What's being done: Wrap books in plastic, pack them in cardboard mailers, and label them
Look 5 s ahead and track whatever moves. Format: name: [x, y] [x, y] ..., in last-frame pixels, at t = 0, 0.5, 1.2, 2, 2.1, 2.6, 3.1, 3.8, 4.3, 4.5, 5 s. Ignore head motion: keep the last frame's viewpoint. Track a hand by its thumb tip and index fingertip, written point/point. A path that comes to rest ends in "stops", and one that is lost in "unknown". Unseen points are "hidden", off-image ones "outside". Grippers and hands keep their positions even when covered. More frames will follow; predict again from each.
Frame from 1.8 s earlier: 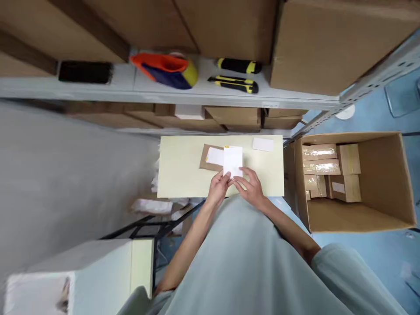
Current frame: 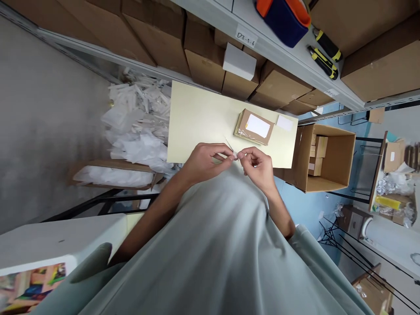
white adhesive label: [232, 149] [260, 144] [264, 128] [278, 140] [279, 142] [278, 139] [268, 140] [262, 128] [259, 128] stops
right hand: [236, 152]/[238, 157] [275, 146]/[273, 152] [263, 143]/[258, 143] [288, 140]/[282, 140] [287, 142]/[282, 142] [282, 142]/[278, 143] [280, 147]/[277, 147] [278, 130]/[273, 129] [275, 130]/[270, 129] stops

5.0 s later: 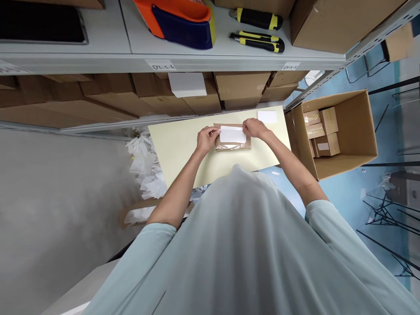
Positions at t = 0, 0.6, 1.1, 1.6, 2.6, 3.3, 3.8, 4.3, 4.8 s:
white adhesive label: [232, 135] [232, 135] [232, 134] [231, 134] [232, 135] [297, 134] [338, 133] hidden hidden
taped brown cardboard mailer: [232, 136] [232, 136] [232, 136] [231, 137] [232, 138] [254, 160] [336, 140] [318, 155] [303, 157]
left hand: [220, 131]/[220, 132] [221, 134]/[220, 134] [225, 135]/[221, 132] [231, 131]/[228, 125] [225, 154]/[216, 144] [242, 165]/[237, 163] [340, 142]/[333, 134] [313, 158]/[311, 158] [298, 161]/[295, 162]
right hand: [248, 130]/[244, 132] [247, 132]/[244, 134] [239, 135]/[242, 130] [236, 135]/[235, 127] [247, 155]/[248, 144] [267, 168]/[268, 161] [334, 153]/[332, 151] [323, 155]/[323, 157] [307, 159]/[306, 158]

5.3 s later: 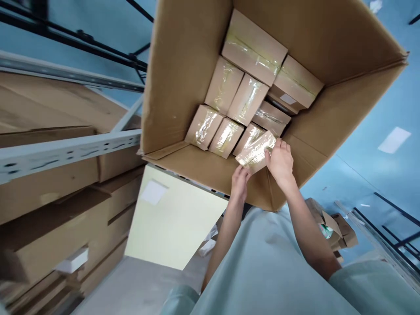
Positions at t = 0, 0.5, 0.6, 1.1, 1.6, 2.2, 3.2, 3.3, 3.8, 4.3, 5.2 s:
taped brown cardboard mailer: [256, 151] [176, 140] [183, 143] stops
left hand: [248, 165]/[245, 163] [172, 169]/[172, 162] [172, 198]/[171, 184] outside outside outside outside outside unknown
right hand: [265, 150]/[273, 140] [196, 132]/[195, 104] [195, 133]/[200, 104] outside outside outside outside/[228, 314] outside/[228, 314] outside outside outside

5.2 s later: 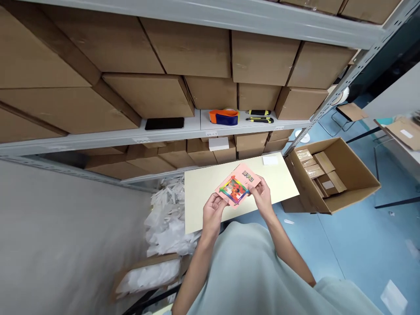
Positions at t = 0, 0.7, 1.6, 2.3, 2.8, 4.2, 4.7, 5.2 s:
small pink book with colorful cover: [238, 185] [235, 176] [237, 168] [247, 163] [243, 163] [249, 172] [242, 172] [243, 164]
left hand: [229, 196]/[226, 193] [237, 182]/[235, 180] [246, 175]/[240, 175] [252, 165]/[249, 168] [255, 164]/[250, 165] [258, 191]/[251, 179] [245, 177]/[234, 171] [253, 171]/[241, 166]
right hand: [249, 185]/[251, 177] [247, 173]/[250, 163] [262, 163]/[258, 156] [272, 156]/[263, 164] [271, 160]/[266, 151] [268, 175]/[258, 177] [269, 169]/[257, 172] [274, 163]/[260, 166]

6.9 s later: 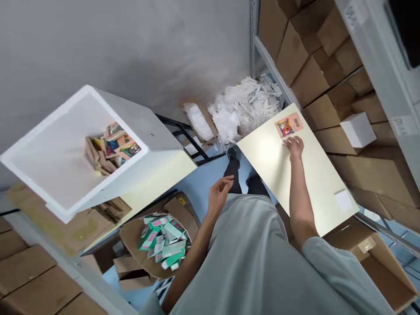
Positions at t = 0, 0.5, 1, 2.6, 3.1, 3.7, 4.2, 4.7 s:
translucent white plastic wrap sheet: hidden [207, 108] [217, 120] [239, 115] [292, 157] [296, 174] stops
left hand: [232, 181]/[232, 185] [211, 128]/[213, 130] [204, 122]/[206, 125] [232, 127]/[232, 122] [261, 132]/[257, 121] [291, 170]/[290, 164] [287, 163]/[285, 156] [298, 178]/[300, 168]
right hand: [290, 137]/[294, 136] [224, 119]/[226, 120] [218, 126]/[226, 117] unknown

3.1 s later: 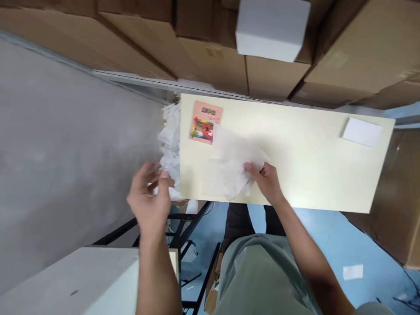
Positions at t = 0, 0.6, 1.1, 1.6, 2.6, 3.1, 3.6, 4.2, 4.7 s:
small pink book with colorful cover: [205, 123] [205, 123] [205, 123] [205, 123] [201, 121] [242, 151] [293, 161] [291, 161] [278, 160]
translucent white plastic wrap sheet: [233, 163] [276, 160] [277, 161] [280, 161] [278, 157] [278, 157] [278, 157] [278, 157] [272, 151]
left hand: [167, 172]/[152, 162] [266, 161]/[260, 154] [255, 158]/[246, 150] [282, 162]/[276, 145] [186, 131]/[178, 118] [239, 158]/[236, 155] [283, 167]/[282, 166] [282, 165]/[278, 160] [268, 165]/[263, 166]
right hand: [245, 164]/[248, 174] [276, 168]/[277, 164] [310, 164]/[307, 166] [282, 162]/[284, 147] [206, 144]/[205, 128] [257, 158]/[258, 147] [306, 168]/[302, 161] [314, 169]/[310, 169] [269, 179]/[261, 174]

